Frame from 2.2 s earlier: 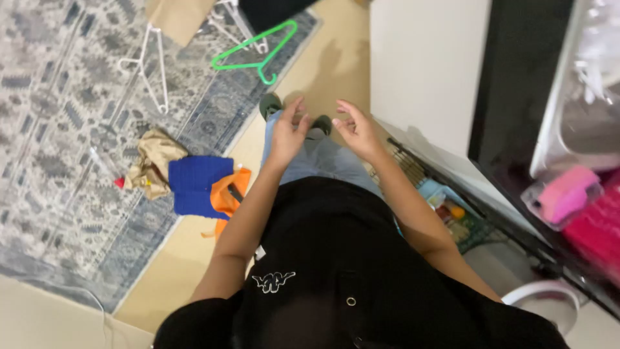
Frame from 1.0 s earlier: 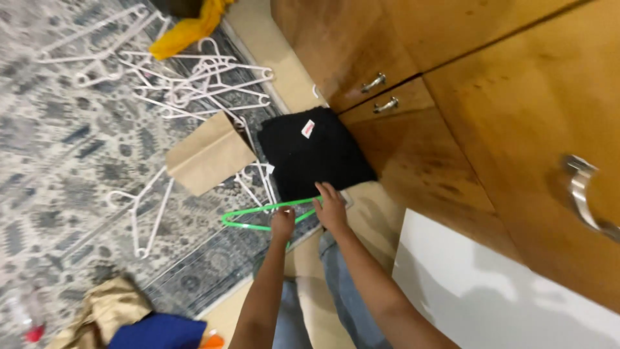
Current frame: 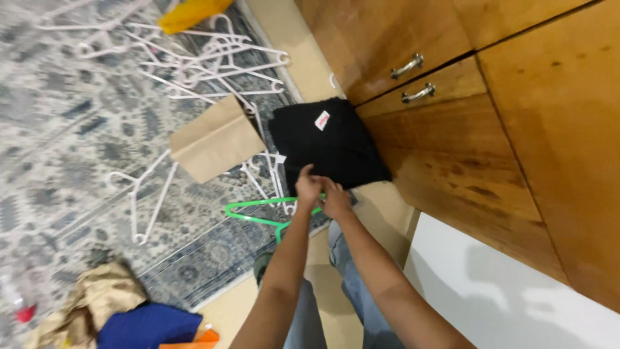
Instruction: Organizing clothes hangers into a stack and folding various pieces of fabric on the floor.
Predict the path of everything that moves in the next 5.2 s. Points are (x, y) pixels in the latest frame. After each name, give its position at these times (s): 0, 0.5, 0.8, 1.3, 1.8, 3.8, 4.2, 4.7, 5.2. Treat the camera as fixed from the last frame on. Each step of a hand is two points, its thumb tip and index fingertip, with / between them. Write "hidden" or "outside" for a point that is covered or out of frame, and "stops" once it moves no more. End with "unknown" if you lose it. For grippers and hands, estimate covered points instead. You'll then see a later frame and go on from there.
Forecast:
black knitted cloth: (327, 145) (327, 145) (327, 145) (329, 153) (333, 183) (406, 292) outside outside (396, 311)
left hand: (317, 180)/(311, 165) (297, 192)/(283, 187) (310, 193)/(295, 190) (313, 188)/(305, 196) (350, 230)/(341, 217) outside unknown
right hand: (318, 202)/(320, 177) (315, 197)/(324, 180) (312, 206)/(321, 183) (315, 219)/(317, 188) (389, 226)/(388, 205) outside outside outside outside

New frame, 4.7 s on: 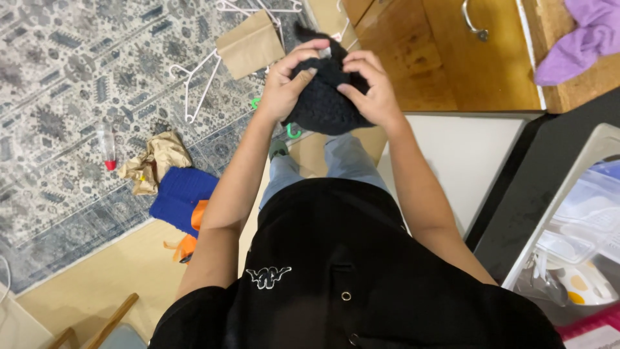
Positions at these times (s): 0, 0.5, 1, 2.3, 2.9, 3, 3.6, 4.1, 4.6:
black knitted cloth: (325, 97) (343, 69) (337, 78) (313, 37) (294, 82) (295, 87) (293, 76) (295, 68) (308, 65)
left hand: (315, 69)/(319, 65) (326, 90)/(325, 62) (288, 42)/(294, 23) (306, 58)/(294, 42) (315, 73)/(276, 50) (314, 77)/(277, 46) (243, 44)/(285, 42) (252, 31)/(284, 41) (305, 68)/(302, 47)
right hand: (340, 91)/(344, 74) (372, 63)/(371, 51) (396, 59)/(394, 48) (394, 38)/(395, 31) (308, 61)/(302, 38) (308, 59)/(302, 38) (305, 60)/(308, 47) (310, 50)/(310, 38) (326, 40)/(323, 43)

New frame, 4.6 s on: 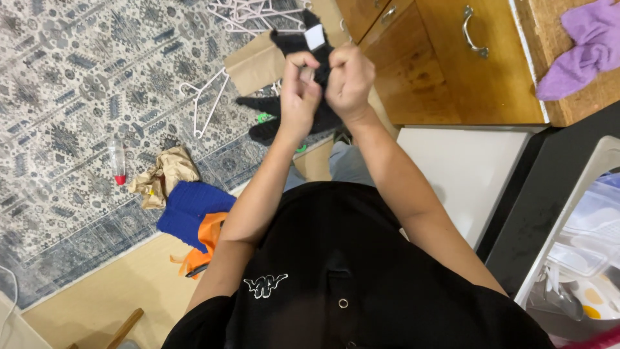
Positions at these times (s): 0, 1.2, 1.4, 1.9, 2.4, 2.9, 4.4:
black knitted cloth: (318, 82) (344, 82) (343, 79) (324, 53) (351, 62) (372, 62) (317, 75)
left hand: (318, 86)/(315, 66) (288, 78)/(273, 71) (299, 82)/(284, 84) (297, 64)/(295, 70) (293, 93)/(288, 74) (336, 61)/(336, 46) (330, 103)/(318, 72)
right hand: (338, 59)/(335, 62) (411, 22)/(432, 41) (422, 12)/(437, 37) (353, 78)/(368, 68) (395, 55)/(402, 37) (407, 65)/(417, 52) (329, 74)/(345, 60)

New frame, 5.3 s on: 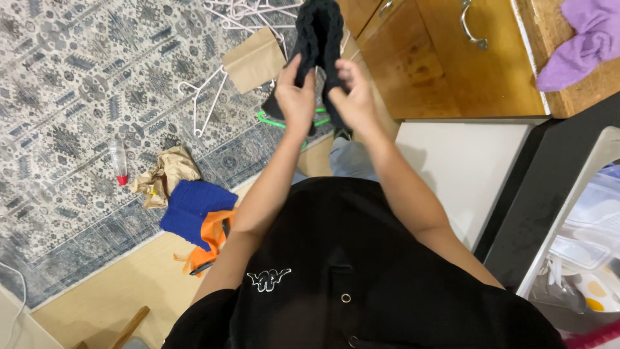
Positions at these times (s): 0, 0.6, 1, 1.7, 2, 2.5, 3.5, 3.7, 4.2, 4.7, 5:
black knitted cloth: (319, 47) (333, 62) (333, 75) (348, 111) (369, 141) (386, 190) (327, 216) (325, 228) (315, 236) (322, 278) (322, 274)
left hand: (311, 71)/(299, 56) (320, 90)/(314, 48) (324, 89)/(335, 12) (311, 165)/(294, 75) (323, 183)/(310, 123) (335, 182)/(339, 158) (301, 211)/(322, 196) (285, 213)/(302, 201) (308, 241)/(309, 227) (297, 275)/(320, 257) (312, 275)/(323, 254)
right hand: (334, 90)/(337, 64) (334, 101)/(329, 77) (336, 87)/(336, 50) (390, 117)/(399, 100) (416, 154)/(428, 147) (409, 220)/(455, 196) (334, 236)/(353, 235) (323, 251)/(341, 257) (306, 264)/(321, 268) (329, 303)/(339, 312) (319, 291)/(332, 299)

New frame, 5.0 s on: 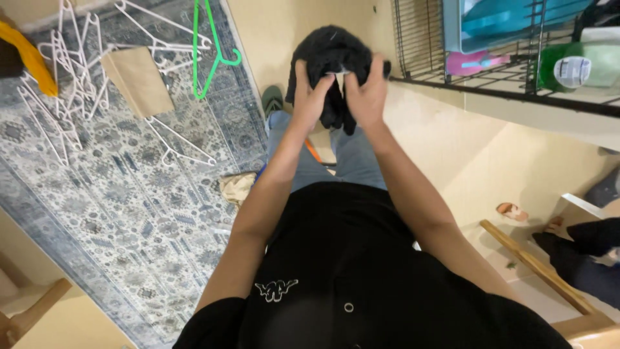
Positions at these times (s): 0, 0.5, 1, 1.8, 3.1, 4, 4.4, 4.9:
black knitted cloth: (334, 63) (343, 55) (356, 41) (349, 36) (414, 13) (426, 11) (435, 8) (435, 8)
left hand: (332, 78)/(317, 55) (338, 71)/(293, 44) (335, 66)/(316, 38) (335, 50)/(341, 23) (394, 2)/(409, 3) (400, 1)/outside (386, 18)/(400, 8) (324, 55)/(329, 40)
right hand: (351, 73)/(368, 57) (317, 100)/(347, 50) (328, 93)/(357, 43) (335, 57)/(370, 41) (396, 41)/(412, 34) (394, 38)/(411, 35) (379, 40)/(401, 31) (319, 65)/(327, 55)

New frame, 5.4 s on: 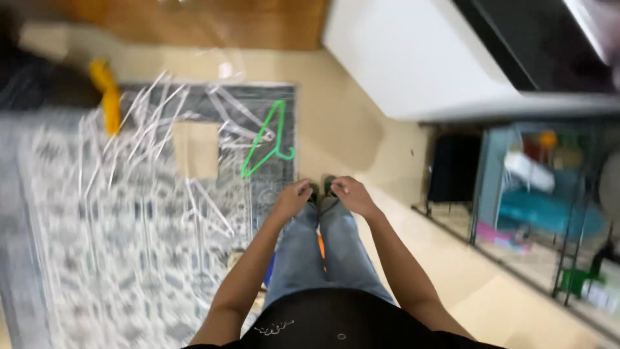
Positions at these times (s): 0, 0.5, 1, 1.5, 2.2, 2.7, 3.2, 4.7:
left hand: (311, 189)/(309, 180) (284, 200)/(276, 191) (287, 218)/(274, 213) (309, 278)/(302, 275) (318, 246)/(313, 248) (336, 245)/(333, 248) (323, 209)/(322, 214) (305, 246)/(306, 251)
right hand: (333, 188)/(333, 185) (298, 194)/(296, 188) (280, 215)/(275, 211) (301, 278)/(295, 276) (310, 251)/(305, 251) (318, 253)/(314, 253) (310, 217)/(308, 218) (299, 249)/(295, 253)

